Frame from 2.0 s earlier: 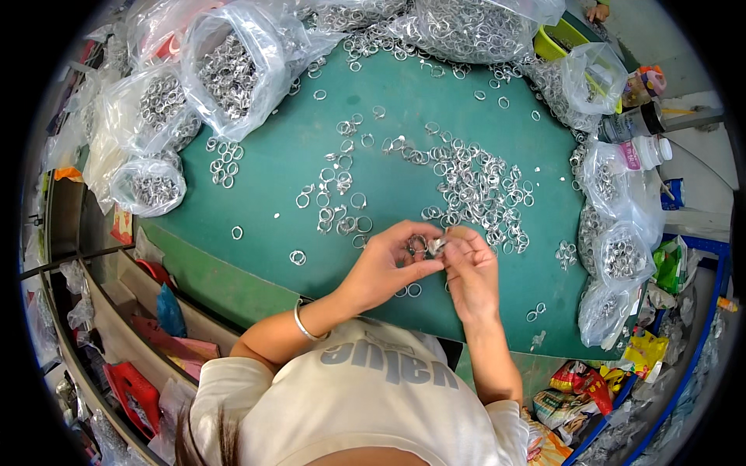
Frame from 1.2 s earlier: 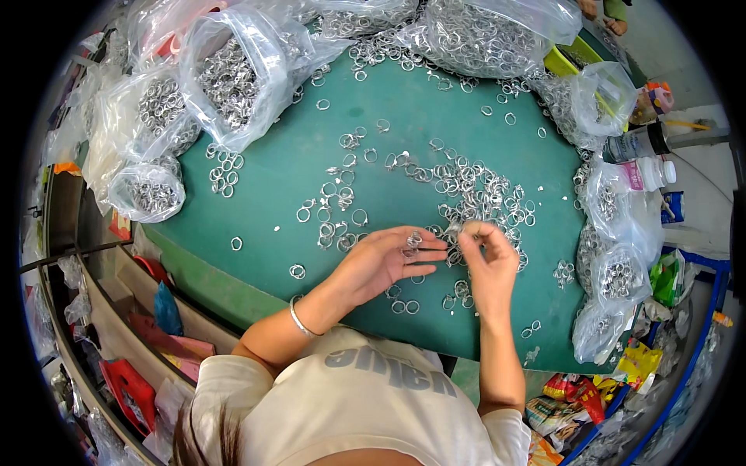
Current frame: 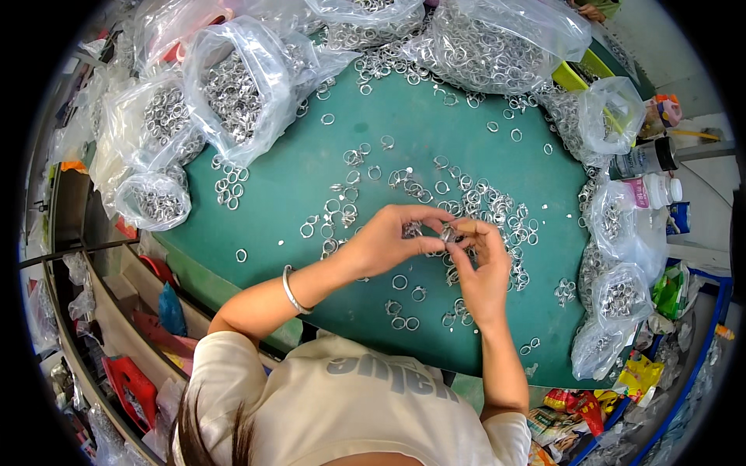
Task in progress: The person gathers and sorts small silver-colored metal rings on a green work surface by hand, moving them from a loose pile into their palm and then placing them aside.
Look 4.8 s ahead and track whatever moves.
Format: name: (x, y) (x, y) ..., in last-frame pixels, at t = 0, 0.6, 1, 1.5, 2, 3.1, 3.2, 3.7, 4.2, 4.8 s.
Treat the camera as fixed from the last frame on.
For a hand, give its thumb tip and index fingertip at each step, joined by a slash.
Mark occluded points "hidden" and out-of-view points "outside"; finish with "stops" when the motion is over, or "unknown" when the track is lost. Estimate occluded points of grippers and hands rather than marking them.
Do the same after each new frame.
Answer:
handful of silver rings: (413, 230) (408, 266) (400, 266) (387, 266) (385, 260) (386, 269) (385, 272) (383, 280) (380, 287) (378, 292)
small tangle of silver rings: (449, 233) (444, 255) (448, 261) (438, 273) (423, 268) (427, 280) (432, 280) (428, 288) (433, 289) (431, 302)
left hand: (438, 241)/(448, 221) (429, 267)/(428, 258) (428, 275)/(425, 268) (420, 280)/(418, 272) (412, 262)/(414, 259) (411, 275)/(425, 268) (414, 281)/(425, 272) (411, 298)/(416, 279) (409, 292)/(415, 284) (412, 299)/(417, 290)
right hand: (449, 246)/(458, 230) (447, 265)/(459, 247) (454, 267)/(463, 245) (435, 279)/(448, 258) (428, 281)/(436, 259) (432, 286)/(436, 272) (433, 288)/(437, 276) (424, 292)/(439, 281) (433, 290)/(444, 286) (446, 293)/(438, 292)

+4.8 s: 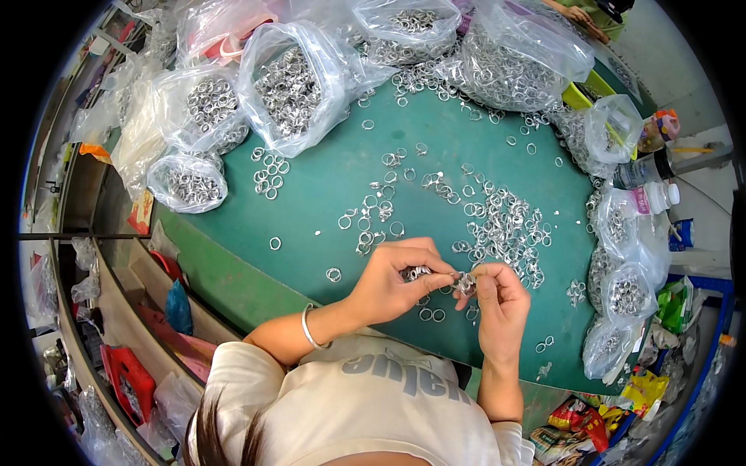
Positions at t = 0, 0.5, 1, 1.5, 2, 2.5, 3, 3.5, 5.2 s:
handful of silver rings: (416, 274) (415, 293) (412, 274) (408, 296) (420, 290) (412, 297) (408, 289) (403, 256) hidden
small tangle of silver rings: (464, 283) (463, 286) (455, 282) (457, 288) (452, 284) (458, 293) (454, 289) (486, 264) hidden
left hand: (447, 281)/(452, 272) (443, 281)/(451, 273) (443, 281)/(447, 274) (442, 283)/(447, 275) (451, 298)/(456, 277) (441, 300)/(445, 291) (442, 285)/(440, 278) (430, 255)/(437, 249) (419, 194)/(424, 186)
right hand: (478, 275)/(470, 275) (474, 285)/(469, 269) (459, 284)/(454, 272) (439, 296)/(452, 277) (457, 286)/(459, 276) (470, 283)/(472, 275) (463, 287)/(466, 280) (476, 266)/(476, 259) (456, 212)/(457, 196)

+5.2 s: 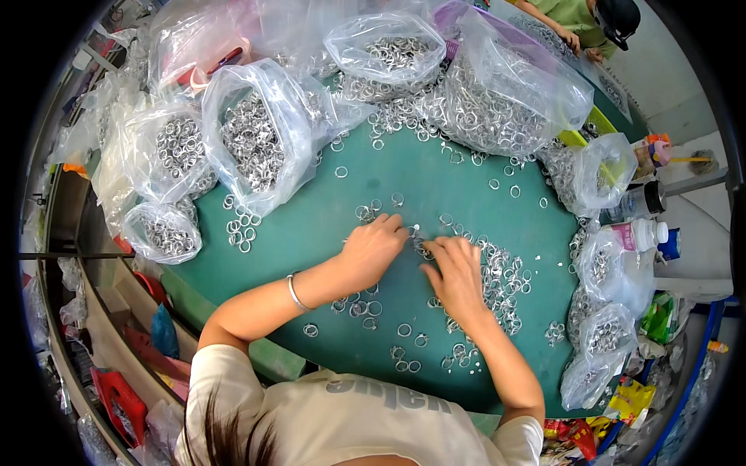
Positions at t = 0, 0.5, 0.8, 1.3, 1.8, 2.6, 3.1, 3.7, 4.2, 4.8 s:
handful of silver rings: hidden hidden (398, 283) (400, 293) (396, 314) (392, 344) (381, 338) (372, 346) (365, 353) (365, 352)
small tangle of silver rings: hidden (440, 251) (437, 277) (439, 301) (435, 317) (414, 331) (419, 336) (406, 349) stops
left hand: (395, 243)/(400, 235) (379, 263)/(390, 253) (423, 292)/(429, 267) (428, 303)/(427, 302) (419, 310)/(427, 312) (403, 322)/(414, 324) (407, 336)/(413, 326) (395, 347)/(403, 346) (396, 348)/(399, 343) (393, 347)/(394, 342)
right hand: (433, 263)/(433, 249) (443, 256)/(444, 241) (439, 280)/(440, 268) (438, 297)/(438, 285) (431, 319)/(434, 309) (420, 338)/(419, 323) (428, 336)/(421, 324) (414, 345)/(404, 334) (415, 345)/(409, 332) (408, 352)/(403, 331)

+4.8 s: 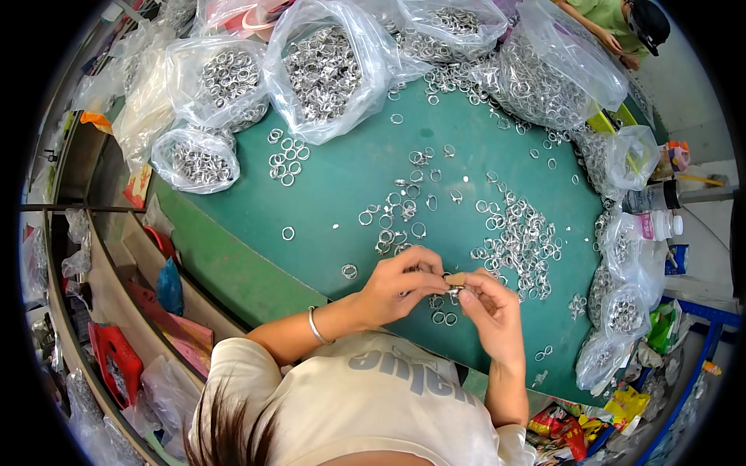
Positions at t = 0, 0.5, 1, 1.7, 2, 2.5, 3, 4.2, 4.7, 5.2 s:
handful of silver rings: (409, 295) (410, 294) (412, 295) (414, 296) (413, 279) (414, 287) (416, 290) (418, 292) (420, 307) (421, 308)
small tangle of silver rings: (453, 291) (457, 287) (453, 297) (453, 293) (450, 293) (452, 295) (450, 296) (458, 302) (461, 304) (460, 310)
left hand: (439, 292)/(443, 284) (442, 291)/(444, 282) (435, 294)/(439, 288) (438, 295)/(434, 288) (439, 293)/(434, 291) (440, 295)/(434, 298) (438, 291)/(436, 294) (449, 301)/(449, 303) (447, 309)/(448, 305) (448, 314)/(448, 309)
right hand: (455, 297)/(453, 273) (454, 295)/(455, 272) (449, 302)/(459, 283) (448, 307)/(463, 289) (451, 301)/(460, 290) (450, 301)/(459, 290) (455, 298)/(458, 288) (461, 304)/(461, 290) (470, 299)/(459, 287) (466, 306)/(457, 300)

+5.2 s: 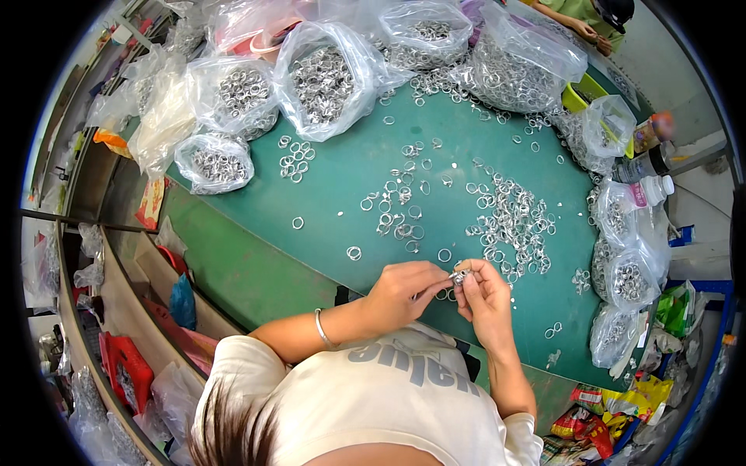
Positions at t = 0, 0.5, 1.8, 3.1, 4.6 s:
small tangle of silver rings: (458, 277) (456, 292) (466, 290) (462, 285) hidden
left hand: (447, 281)/(447, 276) (454, 287)/(458, 292) (443, 295)/(458, 287) (453, 281)/(463, 268) (505, 215)/(515, 202)
right hand: (464, 273)/(455, 269) (461, 287)/(457, 277) (473, 290)/(472, 278) (463, 289)/(455, 285) (528, 232)/(535, 231)

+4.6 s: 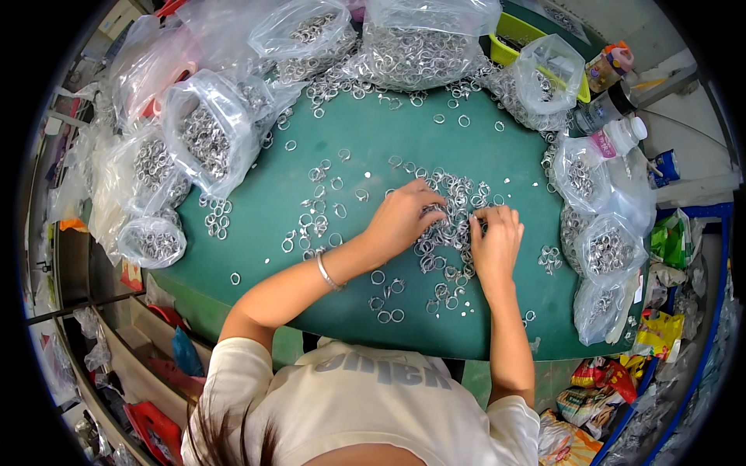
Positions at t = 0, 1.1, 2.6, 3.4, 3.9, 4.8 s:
handful of silver rings: hidden (386, 227) (384, 204) (390, 234) (390, 239) (393, 245)
small bunch of silver rings: hidden (486, 231) (494, 228) (463, 244) (459, 251) (459, 279)
clump of interlocked silver rings: hidden hidden hidden (428, 224) (430, 234) (431, 248)
left hand: (438, 214)/(446, 196) (403, 209)/(413, 207) (400, 195)/(406, 191) (415, 239)/(422, 211) (417, 243)/(421, 228) (425, 250)/(431, 234)
right hand: (474, 220)/(483, 217) (489, 226)/(480, 214) (473, 219)/(476, 218) (435, 234)/(437, 229) (436, 239)/(442, 235) (438, 257)/(444, 256)

